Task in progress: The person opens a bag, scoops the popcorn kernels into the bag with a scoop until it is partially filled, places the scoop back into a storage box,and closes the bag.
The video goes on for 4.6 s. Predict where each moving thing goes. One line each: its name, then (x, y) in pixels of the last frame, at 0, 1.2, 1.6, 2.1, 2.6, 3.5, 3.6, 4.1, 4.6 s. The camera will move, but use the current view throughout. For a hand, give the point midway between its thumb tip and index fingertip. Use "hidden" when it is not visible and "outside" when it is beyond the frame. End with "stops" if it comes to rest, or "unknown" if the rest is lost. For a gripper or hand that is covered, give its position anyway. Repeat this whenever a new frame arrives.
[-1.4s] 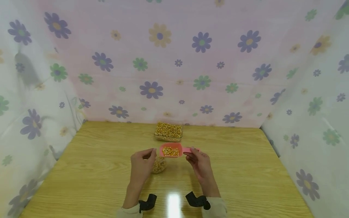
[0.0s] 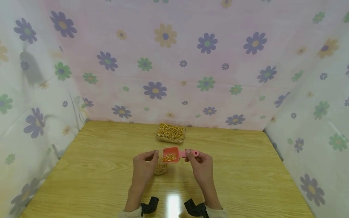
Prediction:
pink plastic scoop: (174, 154) (183, 141) (186, 130) (180, 133) (175, 131) stops
right hand: (182, 152) (186, 142) (188, 132) (184, 131) (179, 130) (180, 129) (182, 130) (184, 131) (184, 133)

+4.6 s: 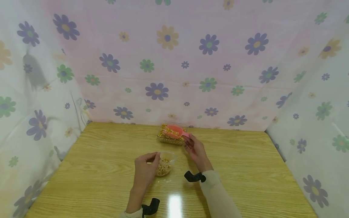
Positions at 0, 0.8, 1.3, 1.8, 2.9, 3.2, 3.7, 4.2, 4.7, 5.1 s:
pink plastic scoop: (176, 132) (173, 143) (173, 153) (174, 157) (177, 156) (179, 158) (181, 157) (193, 137) (186, 132) (178, 133)
right hand: (185, 134) (185, 144) (186, 153) (186, 155) (184, 153) (181, 155) (184, 155) (196, 140) (189, 130) (179, 131)

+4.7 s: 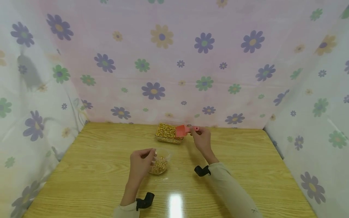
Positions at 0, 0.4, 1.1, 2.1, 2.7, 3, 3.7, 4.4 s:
pink plastic scoop: (184, 131) (175, 132) (173, 131) (173, 134) (173, 145) (175, 150) (179, 152) (178, 154)
right hand: (186, 130) (177, 131) (178, 129) (184, 137) (187, 148) (189, 152) (192, 152) (187, 153)

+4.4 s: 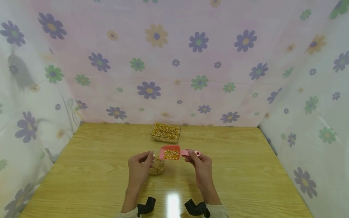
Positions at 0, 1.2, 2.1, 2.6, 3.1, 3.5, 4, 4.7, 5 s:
pink plastic scoop: (174, 153) (173, 156) (182, 148) (182, 133) (175, 132) (171, 131) stops
right hand: (184, 151) (175, 155) (185, 147) (183, 135) (176, 132) (173, 129) (172, 128) (173, 128) (176, 130)

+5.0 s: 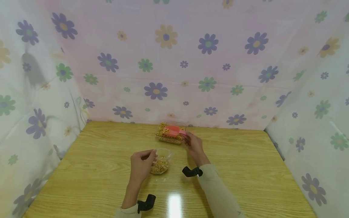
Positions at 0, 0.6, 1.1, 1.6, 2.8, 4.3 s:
pink plastic scoop: (175, 131) (175, 133) (173, 144) (173, 155) (174, 157) (182, 133)
right hand: (182, 131) (185, 135) (185, 145) (186, 154) (179, 155) (187, 134)

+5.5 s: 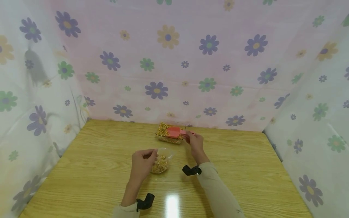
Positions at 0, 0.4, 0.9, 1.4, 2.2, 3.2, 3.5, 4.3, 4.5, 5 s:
pink plastic scoop: (176, 132) (178, 132) (177, 135) (175, 140) (175, 154) (175, 159) (175, 159) (185, 146) (184, 143) (185, 135)
right hand: (182, 131) (185, 133) (187, 136) (187, 141) (187, 152) (178, 161) (179, 162) (191, 144) (192, 141) (193, 134)

